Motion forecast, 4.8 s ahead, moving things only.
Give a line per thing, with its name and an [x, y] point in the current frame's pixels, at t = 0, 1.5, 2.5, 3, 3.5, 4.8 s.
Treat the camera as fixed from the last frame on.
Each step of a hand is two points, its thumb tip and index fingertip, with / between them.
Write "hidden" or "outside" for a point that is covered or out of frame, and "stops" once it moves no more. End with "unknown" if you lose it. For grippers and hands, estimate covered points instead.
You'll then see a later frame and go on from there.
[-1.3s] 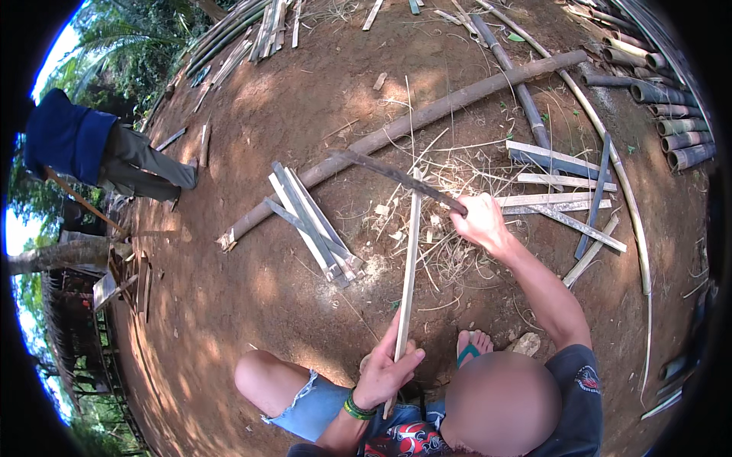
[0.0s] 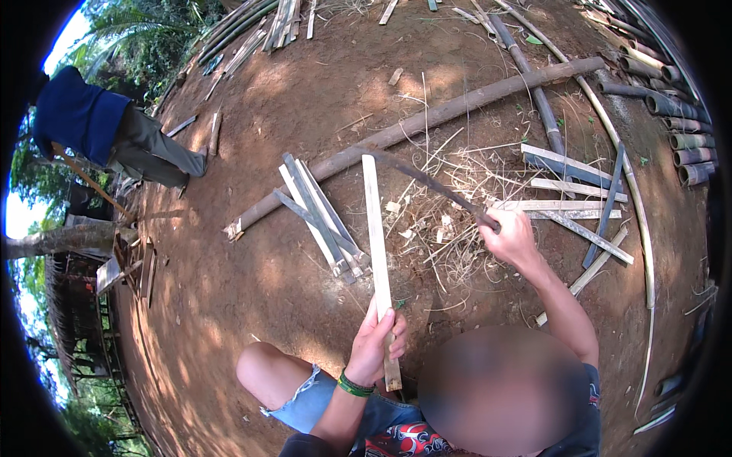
machete with curved wooden handle: [435, 185] [440, 162] [466, 130] [386, 293] [414, 206] [428, 217]
bamboo slat with pale inner face: [380, 268] [415, 292] [420, 285] [406, 267] [406, 281] [399, 262]
left hand: [393, 312]/[391, 289] [414, 364]/[409, 326] [403, 352]/[415, 332] [402, 312]/[409, 289] [388, 318]/[406, 298] [394, 288]/[400, 271]
right hand: [485, 226]/[489, 229] [491, 192]/[494, 193] [505, 180]/[510, 184] [454, 282]/[458, 278] [471, 241]/[477, 244] [467, 260]/[472, 263]

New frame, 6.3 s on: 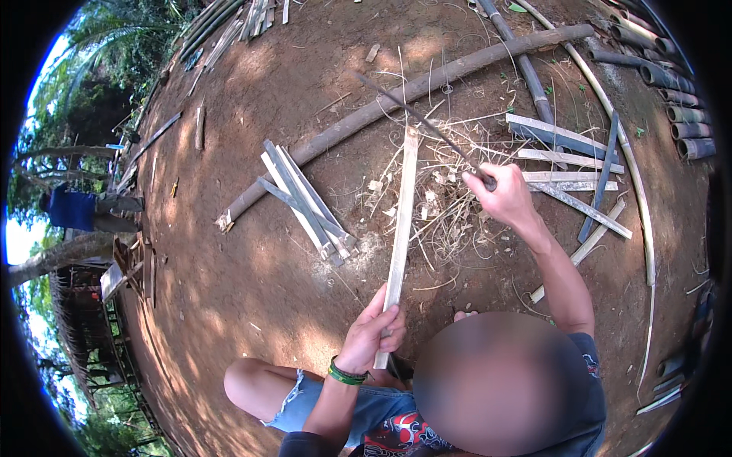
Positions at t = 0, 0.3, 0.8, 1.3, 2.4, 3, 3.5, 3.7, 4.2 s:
machete with curved wooden handle: [429, 126] [380, 276] [417, 184] [461, 188] [474, 228] [467, 230] [487, 226] stops
bamboo slat with pale inner face: [400, 246] [412, 230] [405, 254] [311, 278] [297, 204] stops
left hand: [399, 310]/[401, 282] [418, 298]/[416, 274] [406, 327]/[402, 296] [325, 280]/[333, 280] [314, 255]/[301, 252] [305, 233]/[297, 231] [237, 282]/[237, 274] [253, 317]/[253, 314] [256, 188]/[256, 171]
right hand: [469, 178]/[482, 190] [447, 270]/[452, 264] [477, 210]/[480, 211] [490, 225]/[500, 234] [500, 272]/[513, 247] [496, 277]/[513, 249] [492, 279]/[503, 261] [515, 269]/[526, 256] [581, 214]/[583, 209]

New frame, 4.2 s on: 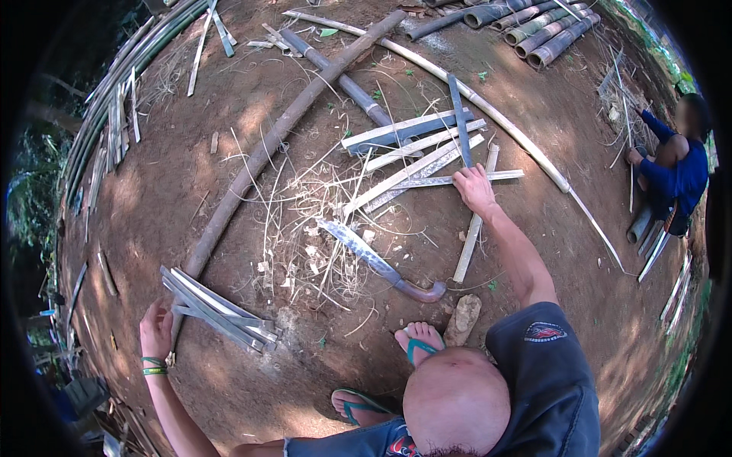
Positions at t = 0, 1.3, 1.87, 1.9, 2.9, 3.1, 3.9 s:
machete with curved wooden handle: [372, 258] [372, 258] [365, 252] [365, 251] [310, 384] [296, 351] [308, 152]
bamboo slat with dark outer face: [460, 179] [301, 295] [315, 311] [315, 313] [289, 305] [281, 305] [270, 367]
left hand: [166, 320]/[159, 305] [330, 336]/[345, 342] [337, 342]/[352, 336] [337, 343]/[351, 335] [311, 354]/[315, 334] [307, 356]/[311, 336] [301, 421]/[323, 415]
right hand: [455, 184]/[455, 178] [352, 287]/[351, 271] [410, 294]/[409, 274] [410, 293]/[410, 274] [360, 343]/[357, 330] [350, 318]/[346, 308] [348, 186]/[358, 185]

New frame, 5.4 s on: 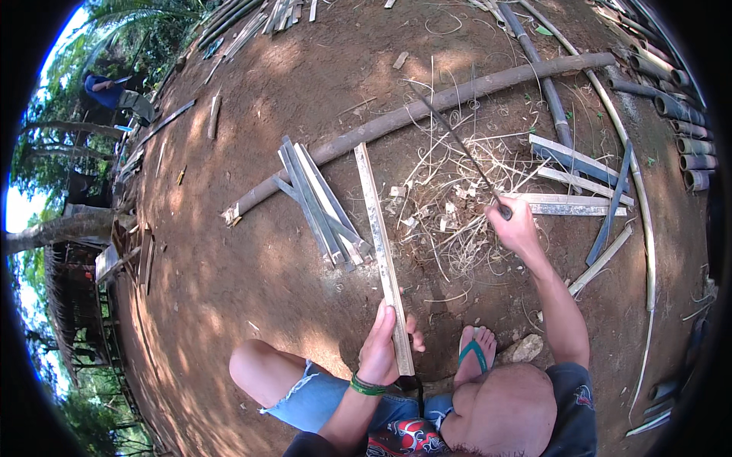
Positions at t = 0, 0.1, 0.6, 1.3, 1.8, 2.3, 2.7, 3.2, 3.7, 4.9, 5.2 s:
machete with curved wooden handle: [460, 146] [428, 216] [384, 307] [399, 229] [475, 123] [381, 297] [406, 222] [472, 134] [400, 275] [440, 192] [423, 293]
bamboo slat with dark outer face: [384, 257] [393, 249] [407, 232] [419, 245] [453, 274] [412, 233] [428, 257] [433, 269] [422, 255] [415, 265] [393, 258]
left hand: [387, 308]/[402, 294] [398, 292]/[412, 281] [409, 287]/[412, 269] [415, 311]/[422, 288] [417, 361]/[431, 338] [409, 297]/[408, 271] [417, 335]/[418, 305] [392, 332]/[426, 315] [407, 306]/[425, 293] [400, 338]/[417, 321] [398, 322]/[409, 307]
right hand: [492, 208]/[500, 217] [471, 252]/[482, 260] [449, 309]/[459, 306] [465, 249]/[471, 252] [508, 170]/[512, 175] [449, 303]/[457, 302] [473, 239]/[480, 242] [494, 200]/[504, 213] [461, 294]/[473, 294] [471, 267]/[490, 276] [455, 360]/[477, 354]

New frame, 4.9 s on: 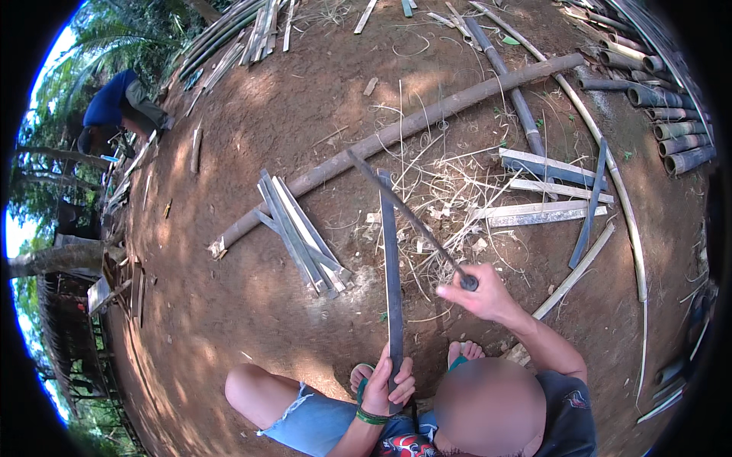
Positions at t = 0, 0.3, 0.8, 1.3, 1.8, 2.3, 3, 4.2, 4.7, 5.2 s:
machete with curved wooden handle: [412, 217] [405, 314] [432, 217] [359, 315] [368, 342] [375, 327] [393, 289] [362, 335] [412, 281] [381, 297]
bamboo slat with dark outer face: [393, 288] [372, 283] [383, 261] [386, 240] [400, 237] [401, 255] [389, 323] [383, 320] [389, 322] [363, 336]
left hand: [383, 358]/[399, 341] [381, 343]/[391, 328] [389, 316]/[397, 303] [389, 303]/[403, 300] [401, 318]/[407, 326] [397, 327]/[407, 336] [380, 327]/[391, 346] [376, 333]/[384, 350] [382, 333]/[388, 351] [355, 324]/[359, 345]
right hand: [446, 286]/[467, 293] [440, 376]/[463, 369] [454, 310]/[469, 317] [417, 331]/[443, 316] [424, 325]/[446, 308] [429, 316]/[448, 308] [446, 331]/[454, 343] [417, 324]/[438, 333] [430, 297]/[450, 312] [419, 312]/[440, 326]

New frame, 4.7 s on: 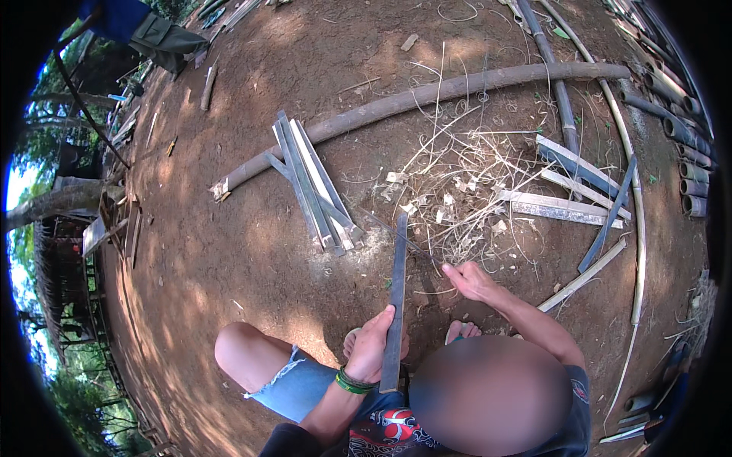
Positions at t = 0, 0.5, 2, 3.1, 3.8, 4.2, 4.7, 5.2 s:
machete with curved wooden handle: [421, 254] [387, 267] [385, 276] [398, 253] [411, 251] [393, 258] [422, 203] [488, 130]
bamboo slat with dark outer face: [397, 297] [368, 309] [374, 285] [353, 279] [353, 277] [358, 281] [312, 266] [400, 219]
left hand: [387, 307]/[392, 327] [361, 294]/[364, 318] [366, 309]/[364, 299] [344, 295]/[338, 292] [345, 294]/[338, 294] [350, 297]/[343, 298] [270, 303]/[269, 297] [337, 307]/[354, 310]
right hand: [439, 274]/[454, 292] [426, 289]/[443, 305] [441, 293]/[453, 307] [437, 286]/[449, 296] [448, 276]/[461, 289] [442, 277]/[456, 293] [426, 263]/[425, 274] [433, 180]/[431, 190]

